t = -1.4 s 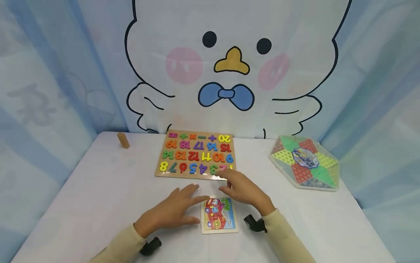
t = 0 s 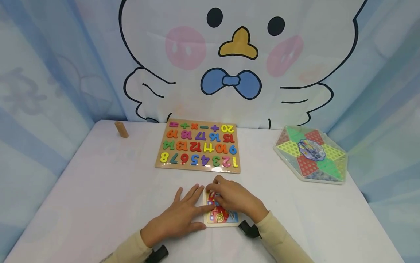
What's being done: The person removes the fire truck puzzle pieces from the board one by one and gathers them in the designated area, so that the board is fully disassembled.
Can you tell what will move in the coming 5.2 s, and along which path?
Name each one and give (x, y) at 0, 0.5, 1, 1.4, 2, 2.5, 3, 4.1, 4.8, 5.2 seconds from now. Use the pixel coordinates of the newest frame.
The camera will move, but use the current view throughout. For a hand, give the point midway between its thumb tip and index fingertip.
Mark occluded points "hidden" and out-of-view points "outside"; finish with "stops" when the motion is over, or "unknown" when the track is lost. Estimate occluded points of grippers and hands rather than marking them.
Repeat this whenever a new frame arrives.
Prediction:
right hand: (212, 194) (214, 194) (215, 193) (216, 193) (219, 186) (217, 190) (214, 192) (213, 193) (213, 191) (214, 190)

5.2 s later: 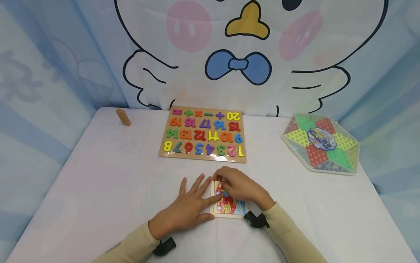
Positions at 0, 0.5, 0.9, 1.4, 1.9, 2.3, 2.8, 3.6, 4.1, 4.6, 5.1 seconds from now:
corner jigsaw piece with green tree and sky: hidden (237, 189) (231, 186) (218, 186) stops
edge jigsaw piece with sky, leaves and ladder: hidden (239, 199) (235, 195) (225, 186) hidden hidden hidden hidden hidden hidden hidden
jigsaw piece with red truck cab: hidden (227, 188) (221, 188) (215, 198) stops
right hand: (219, 181) (227, 173) (238, 178) (222, 185) (215, 185) stops

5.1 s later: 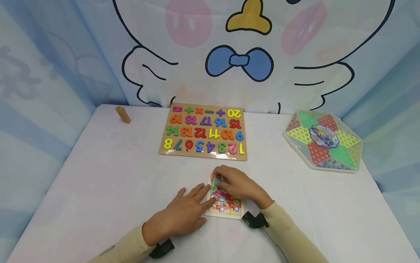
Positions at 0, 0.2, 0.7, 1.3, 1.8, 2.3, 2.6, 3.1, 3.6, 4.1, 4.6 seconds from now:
corner jigsaw piece with green tree and sky: (216, 183) (216, 182) (216, 182) (216, 180) (254, 170) stops
right hand: (216, 182) (216, 181) (216, 182) (217, 177) (253, 169) (254, 171) (254, 171) (250, 172) (224, 185) stops

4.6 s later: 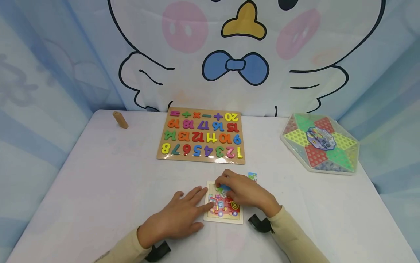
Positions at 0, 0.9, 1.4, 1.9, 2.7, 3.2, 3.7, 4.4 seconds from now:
edge jigsaw piece with sky, leaves and ladder: (223, 190) (222, 188) (234, 177) (265, 172) (265, 176) (265, 177) (266, 178) hidden
right hand: (222, 189) (222, 189) (234, 179) (266, 173) (264, 175) (264, 176) (264, 176) (241, 182)

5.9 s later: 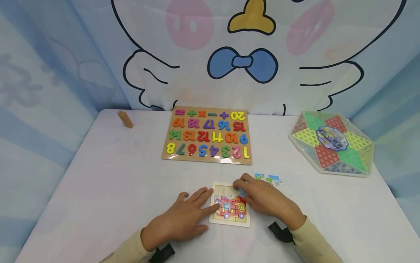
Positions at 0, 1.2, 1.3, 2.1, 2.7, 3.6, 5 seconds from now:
corner jigsaw piece with blue sky and ladder: (241, 194) (240, 192) (240, 192) (250, 183) (291, 181) (288, 180) (288, 183)
right hand: (239, 193) (237, 192) (237, 192) (248, 183) (290, 180) (286, 179) (233, 191)

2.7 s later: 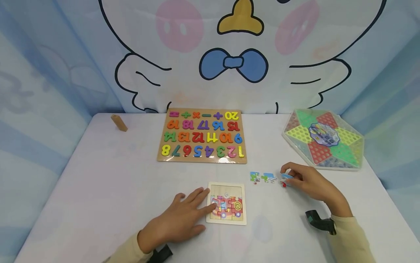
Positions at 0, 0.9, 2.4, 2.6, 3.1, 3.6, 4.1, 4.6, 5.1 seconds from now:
jigsaw piece with red truck cab: (217, 200) (217, 200) (217, 200) (217, 200) (217, 200) (216, 202) (216, 201) (217, 197) (257, 170)
right hand: (284, 177) (280, 176) (228, 190) (217, 200) (215, 199) (216, 200) (213, 198) (215, 196) (253, 173)

